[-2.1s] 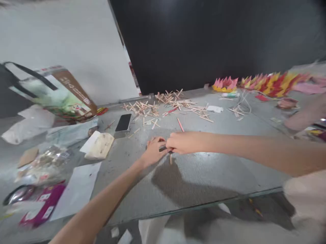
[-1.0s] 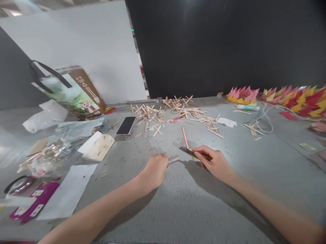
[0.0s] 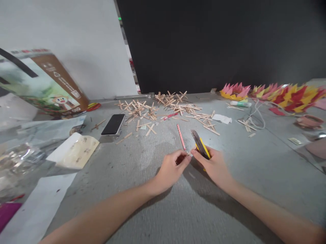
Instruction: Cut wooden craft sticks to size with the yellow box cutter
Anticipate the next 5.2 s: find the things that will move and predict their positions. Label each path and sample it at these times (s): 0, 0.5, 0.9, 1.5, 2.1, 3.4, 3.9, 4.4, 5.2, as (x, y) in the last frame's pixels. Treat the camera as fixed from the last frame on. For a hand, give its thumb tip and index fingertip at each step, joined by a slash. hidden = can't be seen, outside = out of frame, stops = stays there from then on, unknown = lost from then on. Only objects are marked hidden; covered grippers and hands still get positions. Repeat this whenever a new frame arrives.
yellow and black box cutter: (201, 146) (202, 145) (204, 144) (204, 143) (201, 145) (209, 140) (209, 161) (205, 161) (194, 159)
wooden craft stick: (189, 154) (190, 155) (191, 152) (191, 152) (189, 154) (184, 157) (187, 161) stops
left hand: (191, 156)/(191, 162) (189, 155)/(190, 163) (187, 154)/(188, 159) (186, 153)/(186, 156) (186, 153)/(186, 160) (185, 165)/(189, 164) (190, 170)/(192, 159) (192, 173)/(192, 158) (193, 174)/(193, 155)
right hand: (193, 151)/(196, 156) (194, 150)/(196, 155) (195, 150)/(198, 156) (198, 146)/(202, 153) (193, 151)/(194, 155) (207, 143)/(205, 136) (212, 163)/(198, 159) (207, 163)/(194, 158) (201, 160)/(200, 165)

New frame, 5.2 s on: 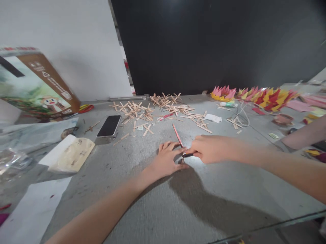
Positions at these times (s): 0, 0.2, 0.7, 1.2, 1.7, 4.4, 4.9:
yellow and black box cutter: (191, 155) (185, 153) (181, 156) (184, 156) hidden (187, 146) (181, 148)
wooden craft stick: (182, 159) (182, 160) (181, 162) hidden hidden (178, 167) (178, 167)
left hand: (190, 169)/(189, 152) (189, 168)/(188, 153) (191, 172)/(187, 153) (187, 163)/(186, 156) (182, 159)/(183, 155) (185, 156)/(179, 166) (180, 157)/(180, 161)
right hand: (197, 155)/(196, 160) (199, 155)/(201, 160) (190, 151)/(196, 156) (185, 151)/(197, 152) (182, 153)/(196, 154) (202, 115)/(189, 116) (168, 141)/(173, 149)

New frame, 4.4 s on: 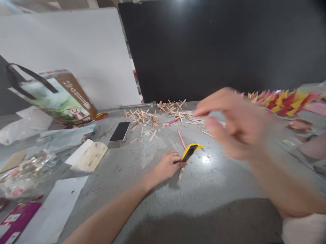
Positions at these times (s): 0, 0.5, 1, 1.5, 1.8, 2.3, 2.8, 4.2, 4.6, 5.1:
yellow and black box cutter: (190, 152) (183, 154) (183, 157) (183, 159) (183, 158) (176, 159) (180, 156) hidden hidden hidden
left hand: (187, 162)/(182, 172) (184, 163)/(183, 167) (184, 162)/(182, 167) (184, 162)/(183, 166) (183, 162)/(184, 164) (183, 158)/(184, 152) (182, 159)/(183, 157) (180, 160)/(182, 165) (181, 159)/(183, 159) (182, 158)/(183, 160)
right hand: (195, 126)/(184, 127) (169, 147)/(174, 155) (168, 149)/(175, 155) (168, 150)/(174, 155) (168, 150)/(174, 155) (167, 152)/(173, 158) (169, 147)/(174, 153) (169, 160)/(181, 163) (169, 147)/(177, 153) (167, 147)/(177, 151)

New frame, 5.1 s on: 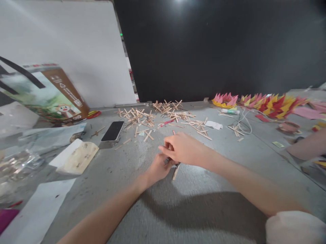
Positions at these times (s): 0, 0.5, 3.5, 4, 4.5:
left hand: (176, 159)/(177, 161) (171, 164)/(170, 169) unknown
right hand: (161, 147)/(171, 152) (166, 163)/(176, 165) (161, 154)/(174, 160) (161, 154)/(174, 160) (165, 158)/(176, 160)

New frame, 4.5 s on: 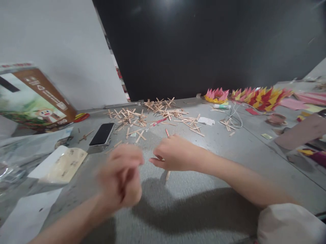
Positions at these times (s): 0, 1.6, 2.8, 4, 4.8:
yellow and black box cutter: hidden (175, 161) (206, 142) (175, 140) (168, 133)
wooden craft stick: (168, 175) (165, 171) (184, 151) (162, 142) (151, 131)
left hand: (142, 155)/(145, 153) (172, 181)/(171, 158) unknown
right hand: (154, 161)/(167, 161) (176, 164)/(173, 167) (202, 144)/(200, 143) (169, 145)/(177, 148) (166, 135)/(166, 133)

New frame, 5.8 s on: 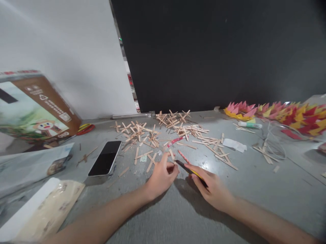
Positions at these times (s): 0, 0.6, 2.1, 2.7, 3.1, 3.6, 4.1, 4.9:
yellow and black box cutter: (193, 173) (193, 176) (195, 175) (200, 182) (196, 167) (190, 167) (189, 167) (194, 163)
left hand: (178, 166)/(176, 159) (177, 167)/(179, 158) (177, 167)/(179, 158) (176, 167)/(178, 156) (176, 162)/(175, 157) (173, 158)/(168, 159) (173, 158)/(168, 161) (173, 157)/(172, 160)
right hand: (194, 177)/(185, 166) (194, 181)/(186, 170) (193, 178)/(187, 171) (195, 174)/(188, 168) (198, 167)/(193, 158) (189, 171)/(180, 161) (189, 171)/(180, 161) (192, 166)/(186, 156)

